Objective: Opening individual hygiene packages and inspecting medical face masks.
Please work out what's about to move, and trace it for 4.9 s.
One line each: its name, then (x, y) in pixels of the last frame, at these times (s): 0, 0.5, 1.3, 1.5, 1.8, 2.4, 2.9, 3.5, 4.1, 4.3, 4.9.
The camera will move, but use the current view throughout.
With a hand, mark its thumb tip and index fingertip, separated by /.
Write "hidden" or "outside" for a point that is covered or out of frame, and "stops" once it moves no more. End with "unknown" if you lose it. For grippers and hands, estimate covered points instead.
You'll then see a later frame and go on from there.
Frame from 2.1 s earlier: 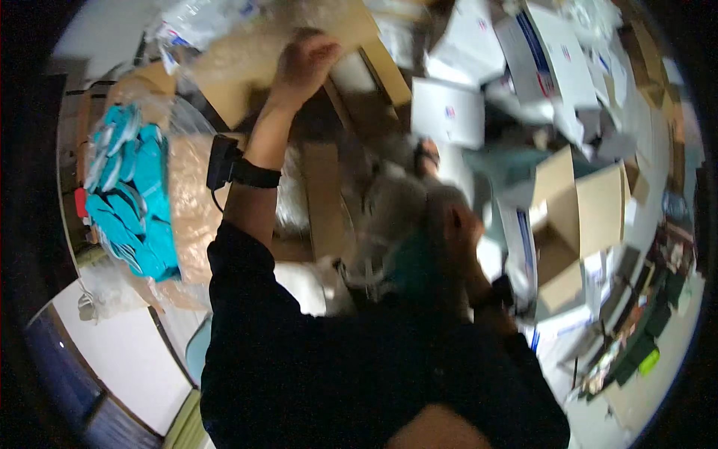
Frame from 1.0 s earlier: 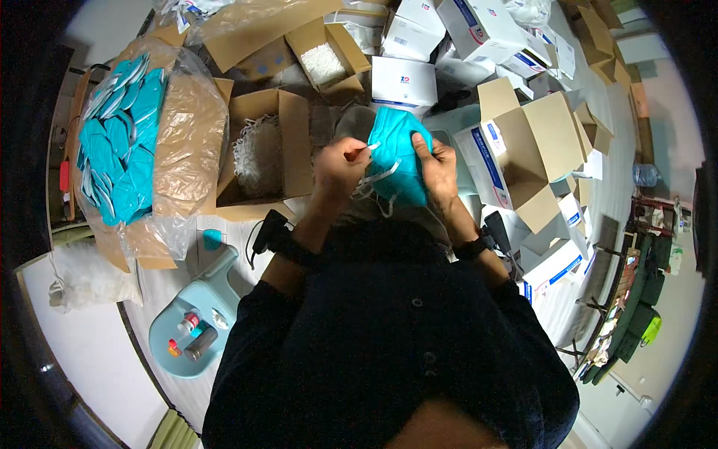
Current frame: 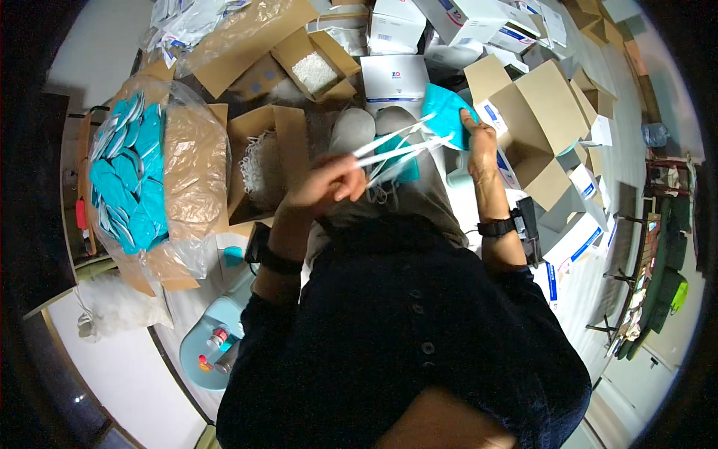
teal folded face mask: (447, 114) (458, 130) (428, 113) (425, 112) (431, 125) (414, 124) (433, 161) (407, 125) (401, 132) (414, 138) (420, 157)
teal folded face mask: (396, 159) (396, 159) (335, 144) (339, 143) (341, 142) (353, 155) (345, 108) (347, 143) (347, 147) (353, 143) (358, 148)
bunch of white elastic mask straps: (390, 152) (405, 150) (381, 136) (390, 140) (383, 140) (396, 174) (362, 138) (393, 160) (387, 168) (394, 161) (395, 153)
left hand: (346, 152)/(349, 191) (374, 141)/(385, 157) (398, 143)/(398, 137) (412, 151)/(409, 148) (404, 151)/(398, 147) (403, 135)/(397, 157) (344, 128)/(343, 126) (413, 156)/(411, 143) (409, 158)/(406, 167) (410, 156)/(403, 160) (417, 160)/(410, 169)
right hand: (462, 110)/(456, 118) (463, 123)/(452, 131) (442, 113)/(445, 121) (440, 112)/(443, 120) (436, 120)/(437, 127) (410, 142)/(408, 141) (433, 150)/(437, 170) (424, 135)/(407, 141) (421, 159)/(417, 136) (426, 150)/(426, 147) (426, 145)/(423, 148)

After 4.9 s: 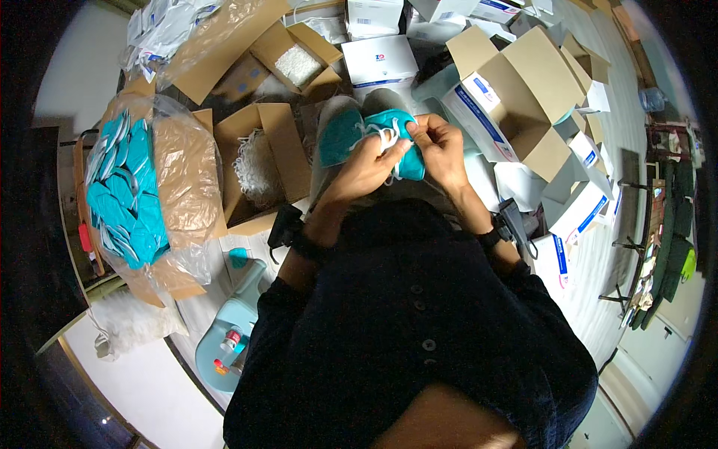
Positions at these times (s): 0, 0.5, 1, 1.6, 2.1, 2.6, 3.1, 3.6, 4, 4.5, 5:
teal folded face mask: (397, 139) (415, 134) (450, 118) (402, 189) stops
teal folded face mask: (340, 136) (352, 126) (388, 166) (347, 109) (379, 136) (379, 131) (390, 134) (409, 118) (425, 173) (390, 170) (391, 166)
bunch of white elastic mask straps: (380, 137) (385, 139) (366, 167) (362, 153) (367, 167) (376, 152) (390, 161) (365, 161) (391, 156) (369, 132) (365, 140)
left hand: (404, 141)/(399, 151) (394, 147)/(392, 164) (373, 156)/(373, 172) (356, 118)/(362, 137) (358, 147)/(366, 167) (357, 111)/(369, 125) (402, 151)/(391, 165) (354, 129)/(363, 142) (408, 166)/(397, 163) (381, 141)/(377, 138) (378, 140)/(381, 139)
right hand: (411, 125)/(409, 128) (421, 108)/(420, 113) (463, 101)/(459, 103) (373, 134)/(372, 131) (396, 133)/(393, 128) (393, 130)/(391, 129) (407, 123)/(405, 122) (431, 108)/(427, 106) (418, 140)/(416, 143) (402, 146)/(398, 143) (397, 145)/(396, 145)

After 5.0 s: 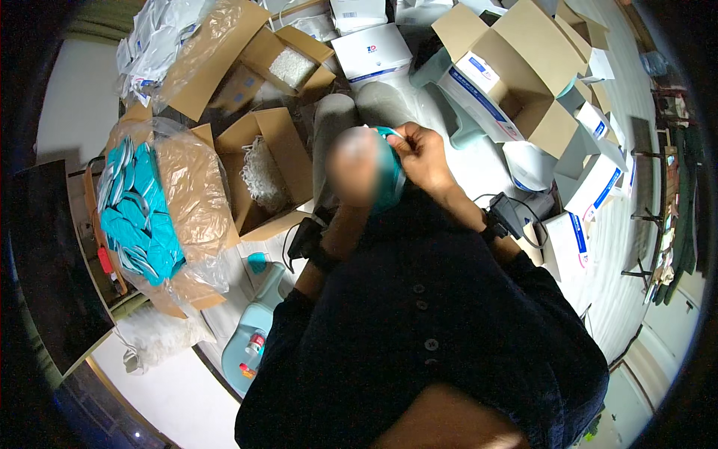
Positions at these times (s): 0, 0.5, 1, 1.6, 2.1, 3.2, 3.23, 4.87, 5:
teal folded face mask: (381, 202) (381, 202) (381, 202) (335, 207) (317, 215) (118, 190) (121, 176) hidden hidden
teal folded face mask: (387, 161) (382, 159) (428, 108) (369, 186) (373, 181) (119, 186) (123, 173) hidden hidden
bunch of white elastic mask straps: (358, 137) (366, 144) (350, 213) (283, 197) (247, 181) hidden hidden hidden hidden
white and blue mask packaging: hidden hidden hidden hidden hidden hidden hidden (428, 91) (396, 117)
left hand: (370, 135)/(374, 134) (387, 135)/(386, 147) (354, 190)/(354, 196) (272, 176)/(289, 183) (255, 176)/(248, 170) (112, 199)/(121, 189) (116, 191)/(126, 179) (399, 101)/(402, 63) (382, 116)/(387, 82)
right hand: (391, 138)/(390, 138) (389, 135)/(391, 135) (444, 98)/(437, 94) (371, 186)/(370, 167) (377, 180)/(379, 160) (433, 119)/(431, 117) (438, 120)/(436, 119) (461, 98)/(451, 86) (422, 128)/(411, 116)

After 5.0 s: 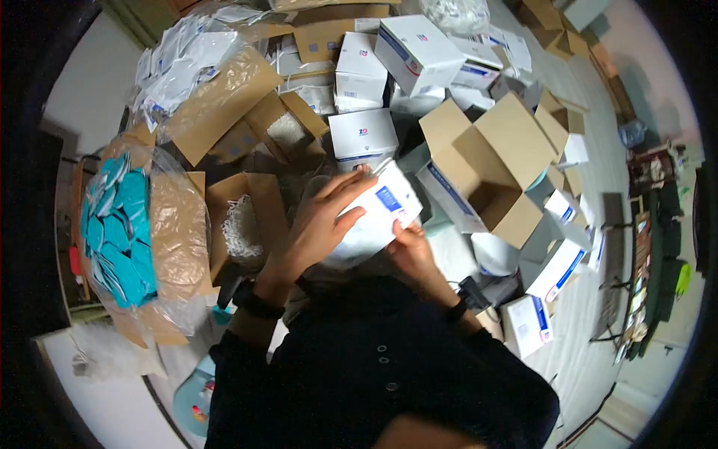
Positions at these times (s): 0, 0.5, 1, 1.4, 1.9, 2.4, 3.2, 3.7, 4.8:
white and blue mask packaging: (375, 212) (353, 251) (355, 258) (350, 261) (365, 240) (361, 239) (366, 248) (359, 251) (353, 256)
left hand: (363, 213)/(372, 184) (343, 246)/(344, 228) (349, 243)/(351, 231) (364, 242)/(357, 239) (362, 255)/(365, 253) (349, 239)/(344, 239) (361, 244)/(354, 237) (354, 239)/(346, 227) (342, 242)/(344, 239)
right hand: (395, 222)/(388, 210) (374, 237)/(377, 224) (368, 229)/(369, 226) (362, 229)/(365, 230) (364, 215)/(367, 220) (382, 214)/(381, 214) (369, 223)/(372, 219) (368, 224)/(368, 219) (346, 222)/(354, 224)

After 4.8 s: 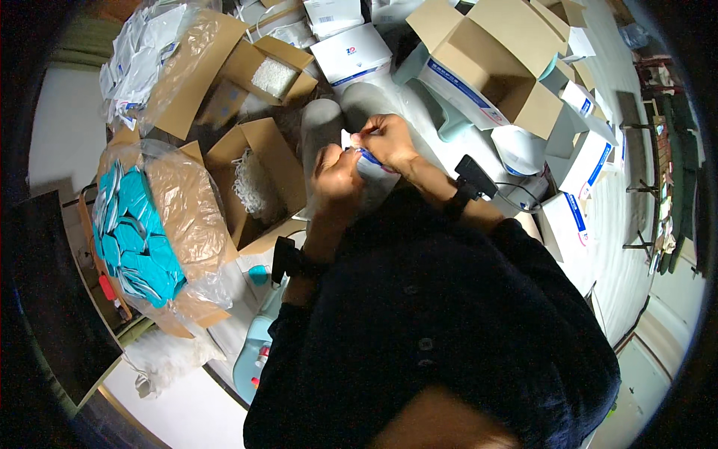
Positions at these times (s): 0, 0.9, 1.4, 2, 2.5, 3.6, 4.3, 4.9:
white and blue mask packaging: (370, 171) (379, 170) (370, 175) (385, 171) (383, 177) (355, 191) (366, 185) (372, 178)
teal folded face mask: hidden hidden hidden hidden (381, 172) (348, 167) (332, 158) (275, 221)
teal folded face mask: hidden hidden hidden hidden hidden (359, 192) (371, 183) (373, 175)
left hand: (354, 157)/(355, 154) (362, 162)/(360, 158) (360, 156)/(351, 157) (366, 175)/(368, 172) (346, 210)/(346, 204) (272, 167)/(277, 156) (318, 171)/(316, 149) (301, 187)/(296, 183)
right hand: (354, 137)/(363, 137) (363, 129)/(362, 130) (352, 144)/(360, 146) (356, 126)/(366, 133) (372, 115)/(382, 118) (384, 156)/(373, 144) (402, 148)/(381, 141) (403, 139)/(392, 131)

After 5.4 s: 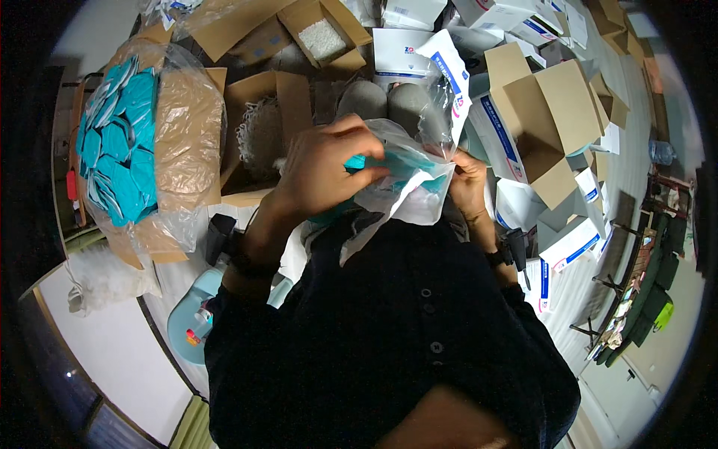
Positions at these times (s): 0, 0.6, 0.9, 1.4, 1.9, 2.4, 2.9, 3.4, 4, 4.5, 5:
white and blue mask packaging: (406, 177) (414, 160) (419, 148) (404, 130) (380, 135) (429, 93) outside hidden hidden hidden hidden
teal folded face mask: (337, 196) (309, 184) (208, 177) (345, 208) (349, 209) (292, 195) (274, 188) (248, 193) (296, 114) (368, 139) (402, 161)
teal folded face mask: (395, 171) (370, 119) (218, 162) (345, 163) (378, 158) (341, 128) (297, 136) (262, 137) (314, 27) (387, 27) (425, 36)
left hand: (379, 172)/(376, 157) (304, 116)/(303, 100) (179, 112)/(192, 108) (369, 153)/(370, 140) (377, 170)/(369, 156) (298, 129)/(298, 116) (251, 132)/(270, 135) (230, 137)/(243, 137) (275, 51)/(279, 45) (351, 65)/(346, 57) (407, 80)/(401, 72)
right hand: (436, 161)/(431, 150) (448, 162)/(442, 152) (447, 162)/(444, 153) (433, 163)/(433, 154) (429, 168)/(425, 164) (464, 131)/(466, 130) outside outside (339, 8)/(341, 14) (426, 21)/(425, 30) (462, 37)/(459, 46)

